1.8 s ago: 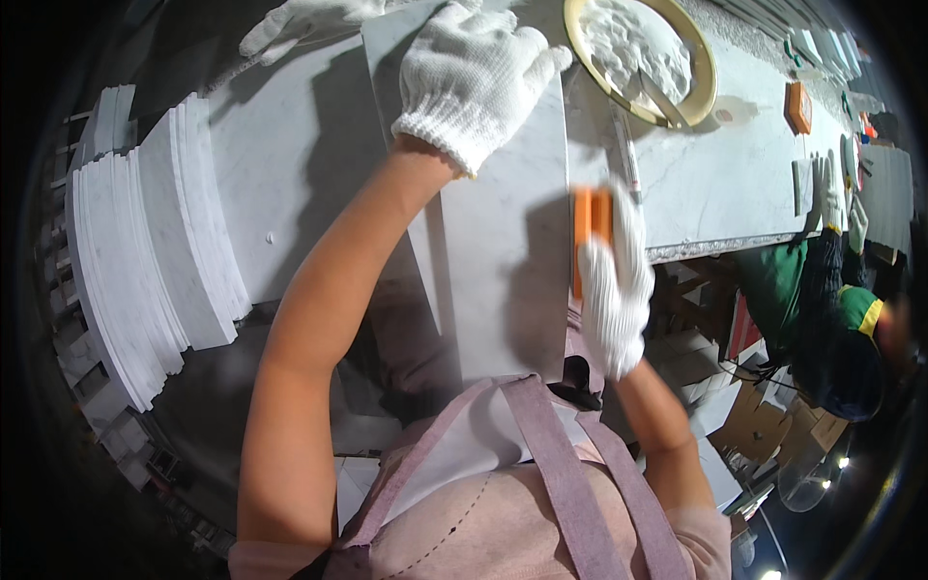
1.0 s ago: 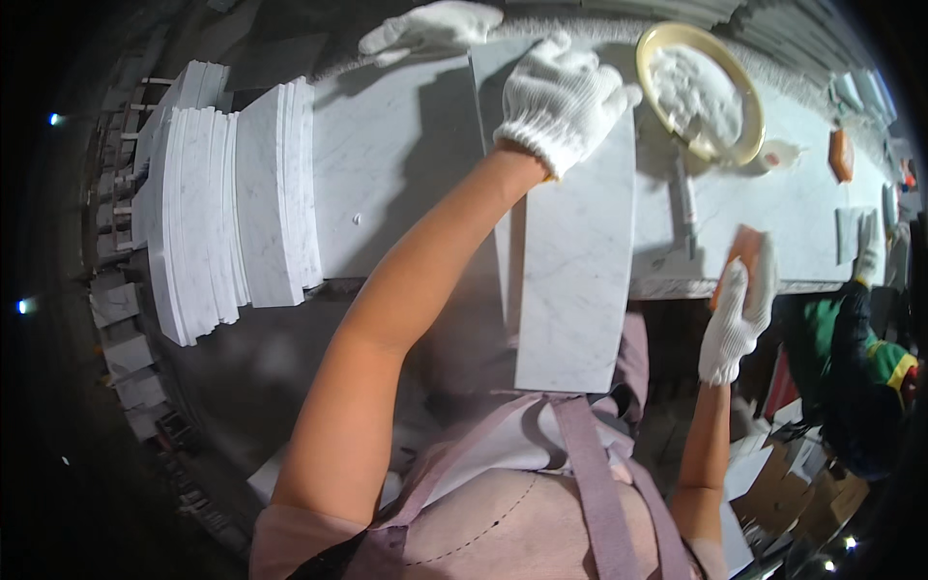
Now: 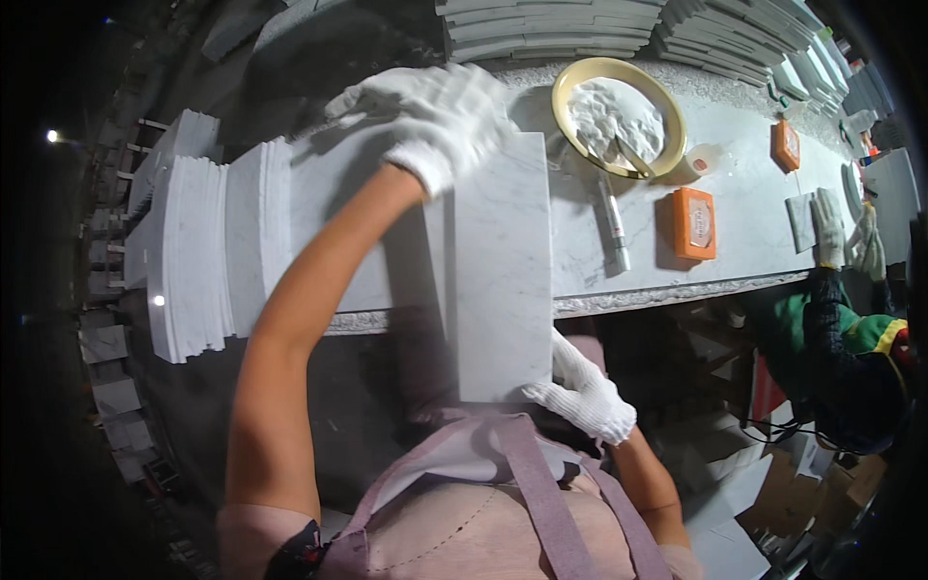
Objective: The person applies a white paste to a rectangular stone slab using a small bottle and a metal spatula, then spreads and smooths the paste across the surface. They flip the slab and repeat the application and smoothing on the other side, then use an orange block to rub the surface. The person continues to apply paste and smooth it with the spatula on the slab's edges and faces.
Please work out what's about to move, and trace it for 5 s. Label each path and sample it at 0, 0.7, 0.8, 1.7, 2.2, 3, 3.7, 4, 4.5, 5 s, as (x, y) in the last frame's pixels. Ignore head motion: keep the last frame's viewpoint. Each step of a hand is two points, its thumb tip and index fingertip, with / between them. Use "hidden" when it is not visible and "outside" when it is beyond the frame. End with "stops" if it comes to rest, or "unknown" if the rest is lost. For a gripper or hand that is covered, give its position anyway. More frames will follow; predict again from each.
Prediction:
rectangular marble slab: (502, 264) (504, 263) (504, 263) (524, 270) (532, 256) (502, 261) (497, 251) (503, 255) (507, 266) (508, 264)
left hand: (506, 136)/(499, 104) (490, 275)/(496, 233) (487, 274)/(490, 232) (515, 218)/(520, 181) (496, 389)/(515, 358) (448, 396)/(451, 389) (469, 374)/(473, 358) (468, 316)/(474, 294) (469, 282)/(483, 244) (464, 393)/(479, 389)
right hand: (526, 393)/(532, 318) (544, 315)/(556, 259) (536, 326)/(545, 273) (593, 328)/(573, 330) (593, 326)/(577, 344) (549, 289)/(561, 236) (520, 294)/(516, 235) (535, 384)/(533, 359) (561, 378)/(557, 358) (558, 376)/(561, 356)

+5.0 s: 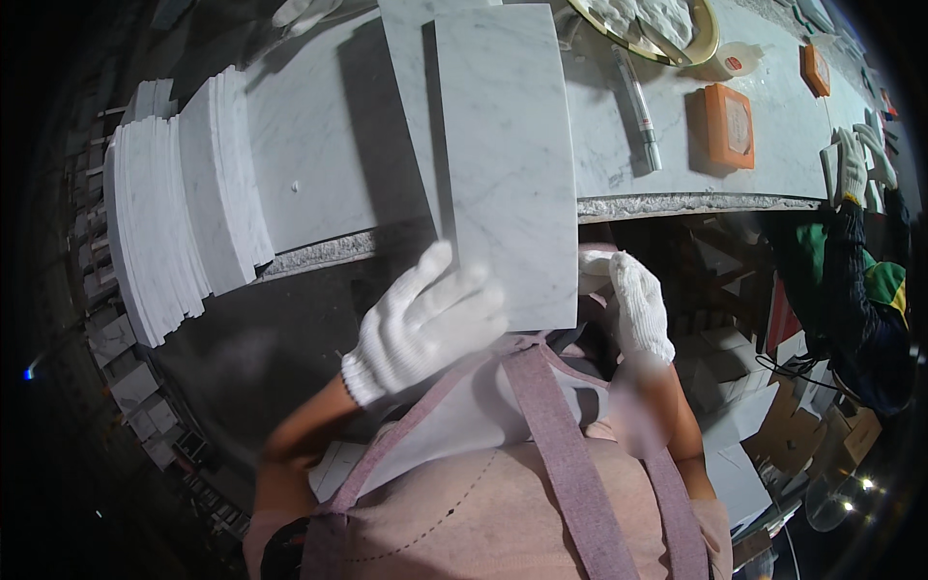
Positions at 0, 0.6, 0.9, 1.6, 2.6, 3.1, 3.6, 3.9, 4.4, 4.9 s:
rectangular marble slab: (512, 162) (510, 160) (507, 157) (490, 157) (483, 156) (482, 161) (484, 160) (482, 162) (484, 150) (493, 144)
left hand: (471, 322)/(488, 316) (475, 322)/(451, 315) (490, 304)/(472, 305) (469, 321)/(438, 303) (527, 199)/(522, 138) (452, 310)/(437, 260) (353, 384)/(349, 346) (394, 356)/(361, 308) (550, 358)/(523, 336) (573, 370)/(573, 343)
right hand: (580, 295)/(581, 270) (571, 286)/(554, 291) (537, 320)/(535, 291) (545, 323)/(537, 291) (588, 256)/(575, 246) (576, 259)/(564, 252) (573, 284)/(568, 276) (599, 287)/(588, 274) (748, 192)/(753, 181) (728, 65)/(741, 66)

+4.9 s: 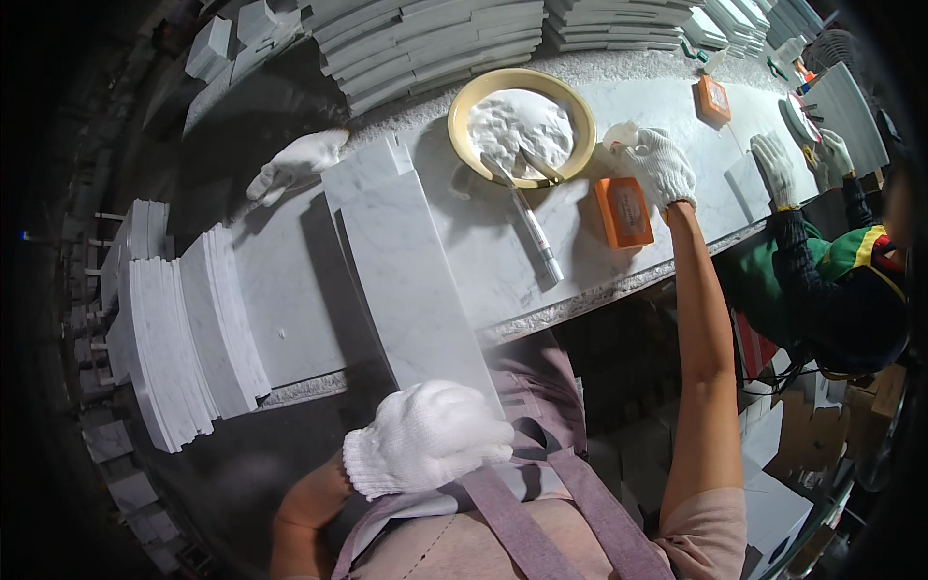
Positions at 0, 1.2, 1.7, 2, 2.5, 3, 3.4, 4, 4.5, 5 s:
small plastic squeeze bottle: (621, 142) (370, 260) (322, 286) (329, 277) (352, 276) (355, 272) (351, 270) (333, 284) stops
flat metal spatula blade: (542, 165) (542, 165) (534, 158) (558, 151) (542, 156) (541, 159) (545, 162) (460, 242) (465, 232) (486, 238)
left hand: (500, 456)/(498, 436) (389, 280)/(364, 248) (344, 297)/(325, 268) (351, 290)/(336, 267) (372, 292)/(346, 264) (374, 288)/(349, 261) (370, 287)/(349, 262) (349, 298)/(331, 273) (348, 299)/(329, 275) (349, 298)/(340, 278)
right hand: (619, 150)/(636, 142) (538, 234)/(548, 206) (559, 172)/(559, 153) (589, 168)/(585, 156) (566, 164)/(565, 157) (569, 169)/(568, 161) (577, 178)/(576, 168) (496, 262)/(493, 245) (501, 256)/(499, 234) (503, 251)/(496, 248)

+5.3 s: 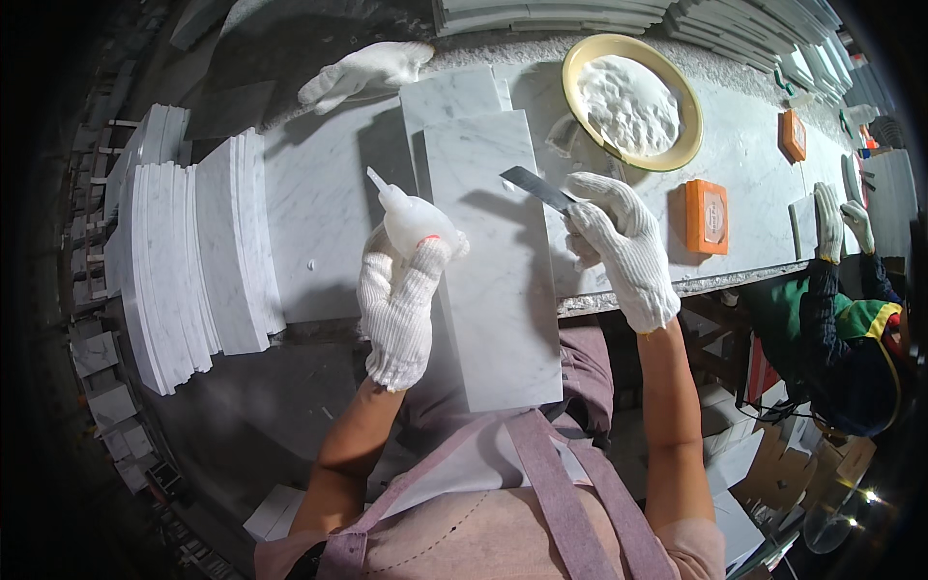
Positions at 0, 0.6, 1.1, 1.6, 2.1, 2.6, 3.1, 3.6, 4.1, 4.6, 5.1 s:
small plastic squeeze bottle: (413, 222) (419, 221) (408, 203) (401, 195) (401, 197) (420, 200) (436, 198) (441, 194) (442, 194) (447, 192) (450, 192)
flat metal spatula blade: (538, 190) (507, 173) (605, 168) (519, 175) (513, 167) (591, 178) (609, 177) stops
left hand: (426, 241)/(413, 213) (439, 245)/(415, 211) (426, 226)/(403, 189) (419, 215)/(392, 181) (413, 214)/(388, 185) (424, 218)/(412, 172) (414, 218)/(422, 170) (409, 216)/(423, 170) stops
right hand: (577, 207)/(573, 188) (542, 174)/(548, 175) (626, 199)/(610, 177) (553, 196)/(551, 181) (551, 173)/(550, 172) (606, 215)/(595, 196) (615, 211)/(614, 194) (610, 215)/(610, 197) stops

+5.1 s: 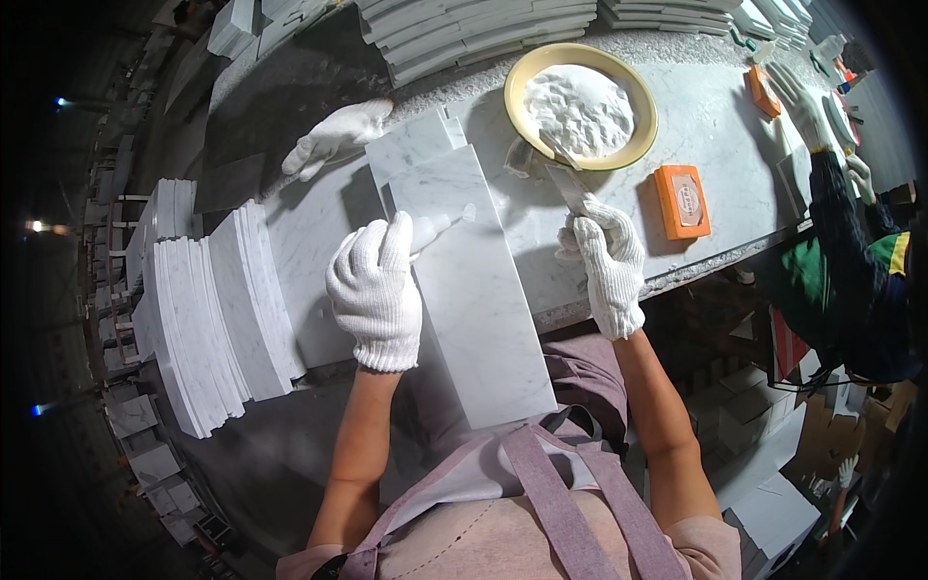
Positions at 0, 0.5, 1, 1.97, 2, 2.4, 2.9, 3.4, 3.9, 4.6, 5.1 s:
small plastic squeeze bottle: (423, 232) (425, 233) (424, 233) (426, 233) (426, 233) (426, 232) (426, 232) (426, 231) (380, 242) (342, 232) (340, 231)
flat metal spatula blade: (567, 188) (567, 188) (566, 187) (568, 188) (568, 188) (569, 189) (569, 189) (569, 189) (577, 189) (632, 189) (614, 169)
left hand: (395, 255)/(400, 218) (396, 254)/(401, 220) (397, 257)/(400, 220) (396, 255)/(403, 220) (396, 254)/(404, 220) (397, 253)/(405, 219) (398, 254)/(407, 219) (398, 251)/(406, 217) (385, 256)/(362, 226) (357, 237)/(331, 233) (366, 286)/(330, 269)
right hand: (581, 219)/(573, 210) (581, 220)/(573, 212) (579, 222)/(579, 204) (578, 222)/(576, 205) (579, 222)/(577, 205) (580, 222)/(577, 206) (582, 221)/(580, 207) (580, 221)/(578, 207) (593, 222)/(587, 209) (657, 223)/(653, 205) (634, 211)/(630, 188)

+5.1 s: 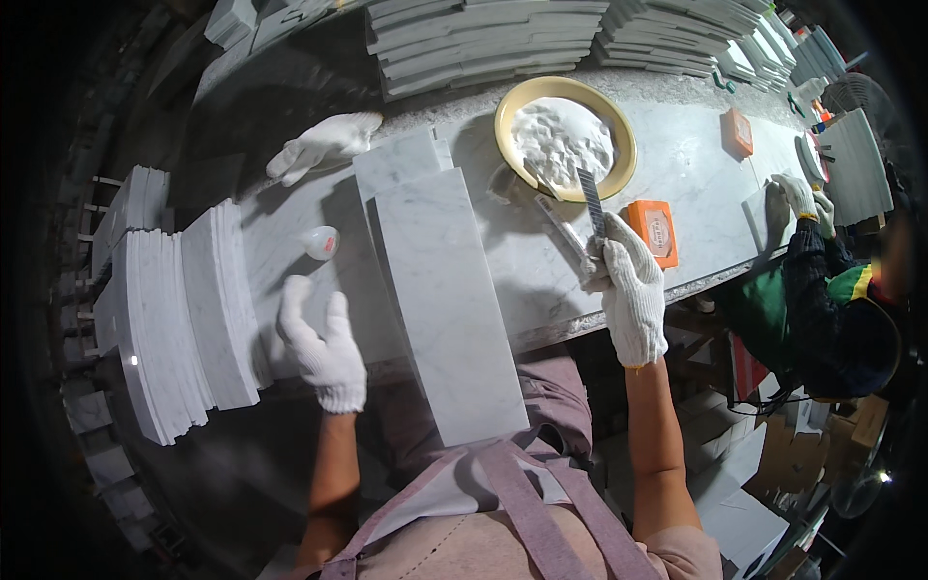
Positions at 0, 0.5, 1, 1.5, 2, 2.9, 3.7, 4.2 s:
flat metal spatula blade: (592, 202) (467, 268) (454, 278) (501, 290) (593, 295) (601, 293) (608, 285) (608, 284)
narrow metal scraper blade: (544, 187) (544, 187) (542, 185) (624, 237) (611, 284) (606, 276) (588, 279) (594, 277)
white paint marker: (564, 232) (564, 232) (564, 232) (564, 232) (577, 233) (586, 222) stops
left hand: (342, 299)/(307, 279) (503, 313)/(499, 293) (454, 326)/(460, 319) (486, 339)/(486, 318) (574, 321)/(565, 317) (585, 311)/(579, 316) (590, 307)/(584, 313) (591, 303)/(583, 310)
right hand: (609, 242)/(605, 220) (513, 316)/(504, 279) (546, 203)/(562, 176) (632, 266)/(620, 260) (620, 307)/(630, 287) (610, 309)/(619, 284) (604, 311)/(607, 284) (597, 312)/(604, 285)

